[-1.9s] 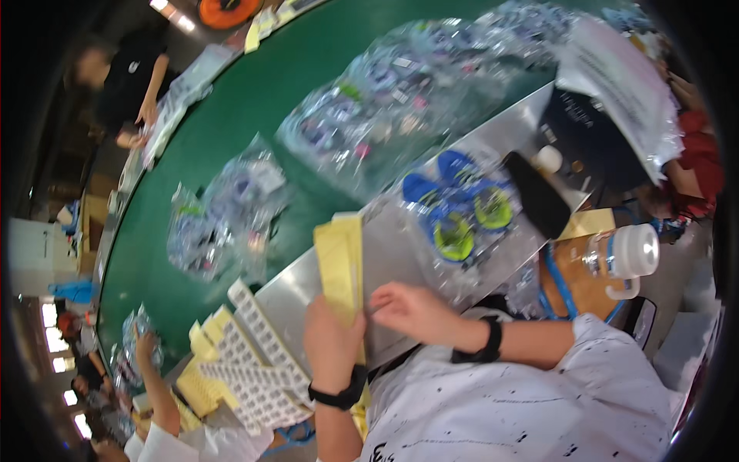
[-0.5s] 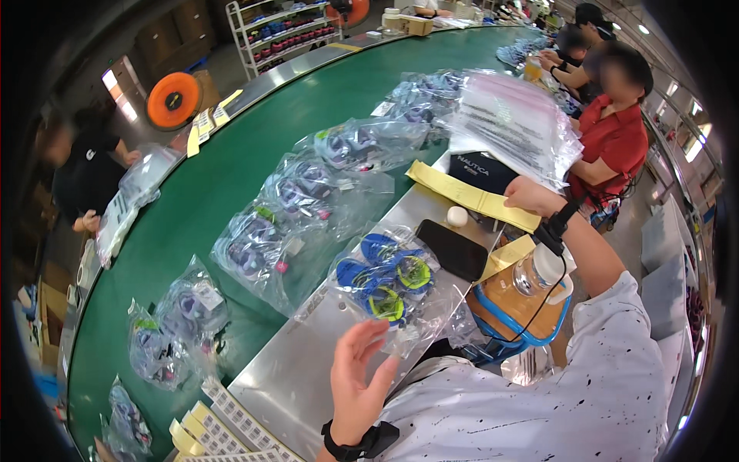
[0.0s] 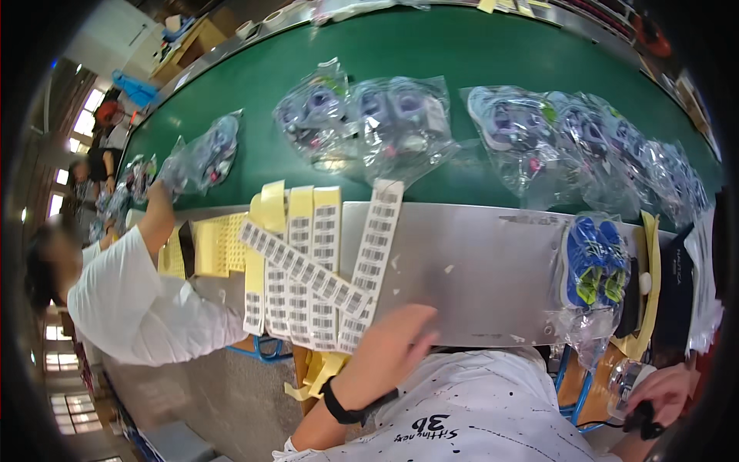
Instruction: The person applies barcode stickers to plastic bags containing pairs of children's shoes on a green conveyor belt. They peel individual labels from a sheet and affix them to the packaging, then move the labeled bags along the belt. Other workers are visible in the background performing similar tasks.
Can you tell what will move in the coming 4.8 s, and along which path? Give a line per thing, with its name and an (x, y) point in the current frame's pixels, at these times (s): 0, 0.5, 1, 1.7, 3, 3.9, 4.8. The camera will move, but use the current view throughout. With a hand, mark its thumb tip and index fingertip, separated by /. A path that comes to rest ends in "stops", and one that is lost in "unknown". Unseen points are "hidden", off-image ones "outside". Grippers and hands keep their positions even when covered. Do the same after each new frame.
barcode label strip: (306, 270) (306, 267) (341, 279) (423, 243) (409, 141) (445, 113) (446, 169)
full barcode label strip: (373, 254) (368, 261) (440, 318) stops
small white barcode sticker: hidden hidden hidden hidden hidden (433, 85) (410, 86)
left hand: (434, 335)/(430, 310) (351, 319)/(329, 294) (358, 355)/(360, 342) (398, 196)/(397, 170) (398, 160)/(403, 143) (441, 123)/(432, 113) (429, 165)/(413, 148)
right hand: (646, 415)/(635, 387) (387, 282)/(384, 263) (361, 283)/(350, 289) (437, 267)/(418, 266) (435, 127)/(429, 117) (460, 97)/(461, 89) (424, 102)/(425, 96)

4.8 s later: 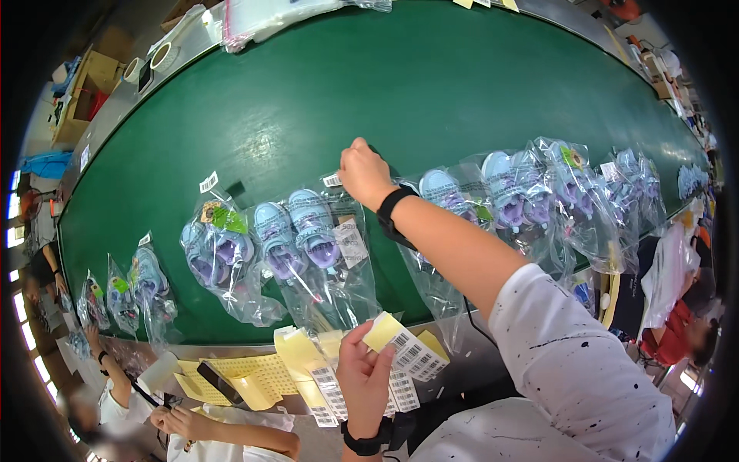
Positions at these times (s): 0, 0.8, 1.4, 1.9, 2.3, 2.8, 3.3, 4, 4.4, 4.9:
barcode label strip: (406, 346) (426, 333) (450, 323) (452, 308) (451, 324) (462, 321) (468, 324) (479, 317) (487, 312) (499, 298)
bagged light blue shoes: (445, 214) (380, 220) (386, 221) (386, 221) (370, 220) (383, 218) (391, 220) stops
bagged light blue shoes: (516, 202) (516, 202) (516, 202) (516, 202) (516, 202) (516, 202) (516, 202) (516, 202) (516, 202) (495, 199)
small white barcode sticker: hidden hidden hidden (484, 298) (462, 151) (460, 153) (457, 151) (450, 174) (468, 172) (468, 172)
left hand: (392, 349)/(371, 325) (406, 333)/(394, 310) (436, 319)/(432, 304) (440, 314)/(412, 278) (444, 330)/(414, 299) (456, 327)/(425, 298) (461, 328)/(432, 300) (472, 323)/(446, 296) (483, 320)/(456, 291) (493, 304)/(477, 285)
right hand: (349, 173)/(348, 163) (412, 265)/(402, 232) (462, 303)/(463, 298) (481, 298)/(488, 294) (428, 199)/(444, 169) (447, 179)/(449, 170) (451, 158)/(449, 163) (436, 174)/(442, 174) (461, 175)/(458, 134) (500, 230)/(505, 193)

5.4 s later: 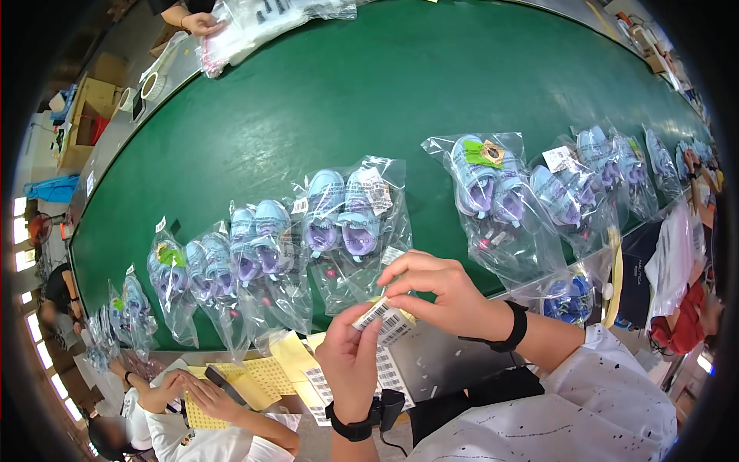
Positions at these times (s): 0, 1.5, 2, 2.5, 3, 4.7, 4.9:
barcode label strip: (386, 319) (405, 305) (454, 290) (485, 279) (459, 272) (544, 268) (548, 262)
bagged light blue shoes with green tag: (492, 194) (486, 191) (433, 196) stops
small white barcode sticker: (372, 315) (389, 172) stops
small white barcode sticker: hidden hidden hidden (469, 282) (476, 175) (466, 147) (466, 147)
left hand: (375, 320)/(368, 306) (404, 325)/(382, 299) (452, 299)/(437, 278) (470, 289)/(466, 272) (458, 278)/(431, 248) (538, 268)/(531, 254) (541, 273)/(529, 253)
right hand: (394, 304)/(390, 296) (486, 196)/(496, 150) (466, 250)/(459, 223) (493, 270)/(490, 264) (496, 173)/(499, 172) (555, 256)/(553, 249) (561, 251)/(563, 247)

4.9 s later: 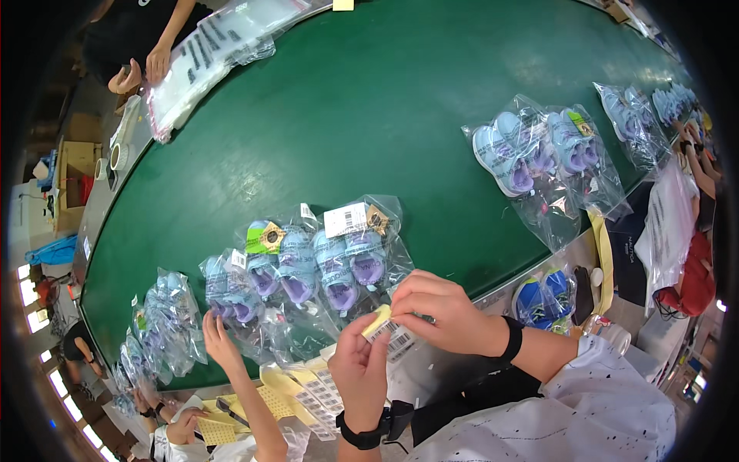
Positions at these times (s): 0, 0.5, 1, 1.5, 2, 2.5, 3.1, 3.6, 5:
barcode label strip: (388, 329) (387, 324) (411, 322) (431, 319) (448, 298) (478, 299) (477, 287) (465, 286) (519, 253)
bagged light blue shoes: (513, 156) (513, 156) (513, 156) (509, 155) (424, 199) stops
small white barcode sticker: (379, 328) (401, 210) (383, 200) (395, 193) (395, 193) (395, 193) (395, 193) (395, 193) hidden
small white barcode sticker: hidden hidden hidden hidden hidden hidden (470, 279) (479, 150) (467, 151)
left hand: (387, 337)/(372, 316) (389, 334)/(360, 307) (416, 334)/(388, 303) (427, 328)/(406, 304) (441, 307)/(428, 288) (463, 295)/(453, 279) (470, 291)/(455, 272) (463, 293)/(432, 264) (510, 253)/(505, 241)
right hand: (398, 319)/(402, 314) (410, 202)/(409, 204) (387, 197)/(388, 196) (517, 157)/(519, 129) (457, 255)/(446, 230) (485, 281)/(485, 271) (489, 271)/(493, 267) (485, 156)/(487, 158) (532, 240)/(525, 228)

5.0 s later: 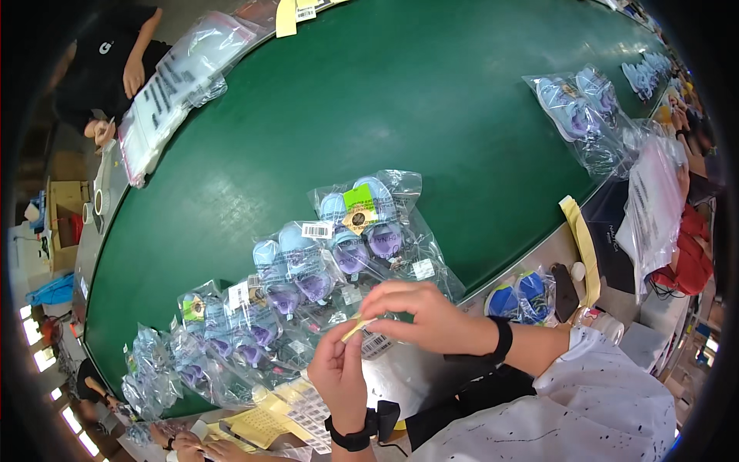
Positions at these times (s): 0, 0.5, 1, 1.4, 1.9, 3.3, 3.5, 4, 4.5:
barcode label strip: (365, 335) (384, 334) (390, 329) (392, 312) (403, 311) (422, 302) (422, 297) (444, 297) (448, 335)
bagged light blue shoes with brown tag: (580, 110) (580, 110) (580, 110) (580, 110) (580, 110) (580, 110) (568, 112) (457, 169) (457, 169)
small white barcode sticker: hidden hidden hidden (388, 301) (396, 297) (391, 191) stops
left hand: (358, 334)/(353, 322) (371, 326)/(367, 315) (381, 321)/(378, 310) (398, 312)/(378, 291) (411, 315)/(384, 285) (418, 303)/(395, 281) (420, 301)/(406, 283) (444, 293)/(428, 274) (452, 343)/(428, 326)
right hand: (377, 323)/(372, 309) (395, 315)/(397, 309) (401, 310)/(402, 303) (412, 301)/(416, 297) (414, 289)/(413, 277) (548, 134)/(553, 121) (560, 141)/(557, 133) (479, 254)/(477, 244) (479, 355)/(478, 357)

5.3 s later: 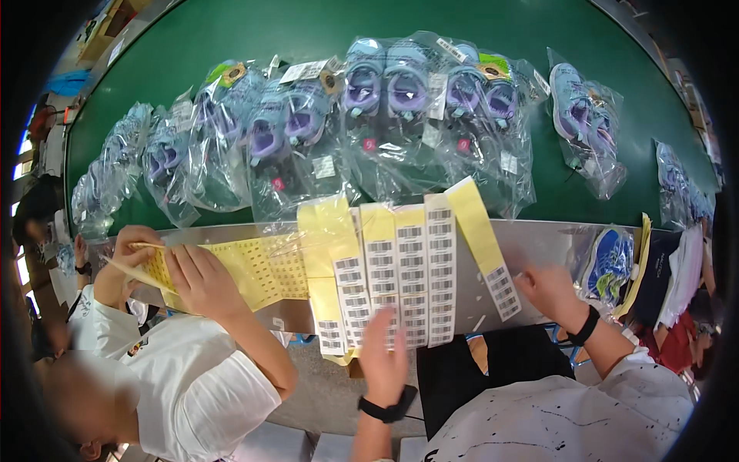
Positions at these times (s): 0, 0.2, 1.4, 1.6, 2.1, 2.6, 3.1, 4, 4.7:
barcode label strip: (485, 248) (485, 248) (485, 248) (485, 248) (484, 265) (485, 266) (488, 269) (497, 269) (605, 217)
bagged light blue shoes with brown tag: (585, 119) (585, 119) (585, 119) (585, 119) (585, 119) (558, 121) (570, 116) stops
small white barcode sticker: hidden hidden hidden (541, 249) (600, 87) (584, 87) (573, 105) (530, 99) (530, 99)
left hand: (401, 330)/(389, 311) (361, 275)/(350, 244) (370, 271)/(354, 233) (382, 277)/(363, 254) (473, 284)/(453, 280) (479, 285)/(461, 283) (480, 286)/(463, 285) (490, 275)/(465, 278) (588, 227)/(563, 189)
right hand: (517, 280)/(526, 280) (431, 278)/(430, 270) (445, 322)/(450, 316) (601, 255)/(604, 252) (615, 110)/(618, 100) (598, 112)/(600, 97) (609, 106)/(608, 106) (644, 160)/(646, 156) (623, 214)/(616, 199)

